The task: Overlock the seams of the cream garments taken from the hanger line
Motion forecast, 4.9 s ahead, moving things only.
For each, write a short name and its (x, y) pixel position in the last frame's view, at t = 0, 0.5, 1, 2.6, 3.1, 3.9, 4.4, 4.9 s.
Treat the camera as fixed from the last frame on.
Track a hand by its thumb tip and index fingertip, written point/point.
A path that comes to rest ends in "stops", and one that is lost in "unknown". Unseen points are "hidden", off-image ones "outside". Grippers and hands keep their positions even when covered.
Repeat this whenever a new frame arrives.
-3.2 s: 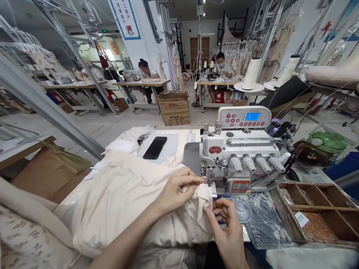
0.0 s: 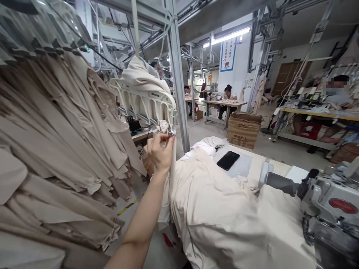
cream garment: (230, 213) (230, 213) (230, 213) (230, 213) (230, 213) (234, 210) (227, 207) (228, 206)
small white label: (170, 132) hidden hidden outside outside (313, 267) hidden hidden
left hand: (173, 136)/(167, 139) (231, 207)/(226, 212) outside outside outside (302, 242)/(294, 243) (290, 233)/(290, 238) (287, 215)/(286, 219)

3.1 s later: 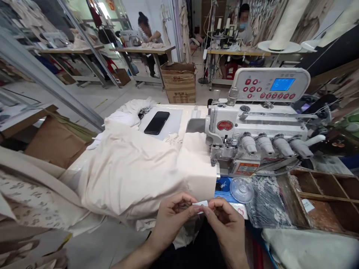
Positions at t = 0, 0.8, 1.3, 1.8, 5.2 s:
cream garment: (149, 172) (144, 172) (143, 170) (143, 168) (171, 168)
small white label: (200, 205) (213, 176) hidden hidden hidden
left hand: (203, 208)/(197, 207) (206, 163)/(202, 167) (204, 159)/(203, 163) (204, 145)/(203, 148) (154, 160)/(164, 144)
right hand: (203, 205)/(204, 211) (216, 177)/(215, 186) (229, 180)/(229, 174) (213, 189)/(221, 185) (216, 188)/(216, 205)

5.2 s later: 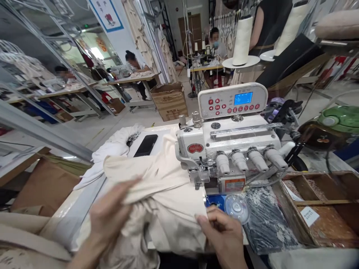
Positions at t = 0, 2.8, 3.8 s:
cream garment: (154, 198) (139, 193) (132, 187)
left hand: (132, 193)/(139, 175) (183, 177)/(190, 168) (181, 194)/(191, 193)
right hand: (199, 215)/(203, 235) (197, 221)/(210, 203) (198, 204)/(192, 188)

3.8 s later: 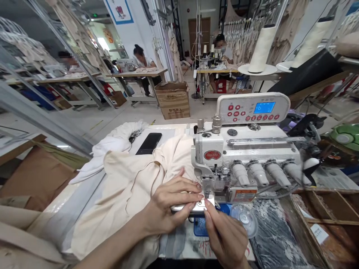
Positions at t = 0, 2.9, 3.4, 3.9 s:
cream garment: hidden hidden outside (122, 228)

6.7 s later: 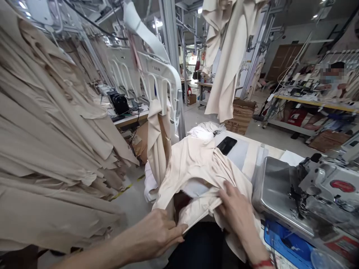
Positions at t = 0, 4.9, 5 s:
cream garment: (202, 179) outside outside
left hand: (181, 235)/(179, 233) outside (228, 230)/(227, 229)

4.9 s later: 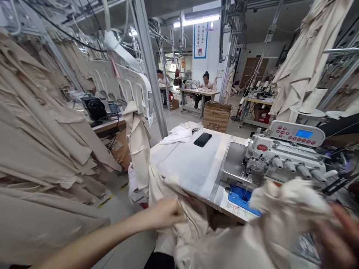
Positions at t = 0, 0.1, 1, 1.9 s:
cream garment: (236, 235) (202, 220) (212, 202) (225, 187)
left hand: (190, 224)/(179, 231) (194, 183)/(196, 188) (230, 177)/(233, 184) (238, 171)/(236, 176)

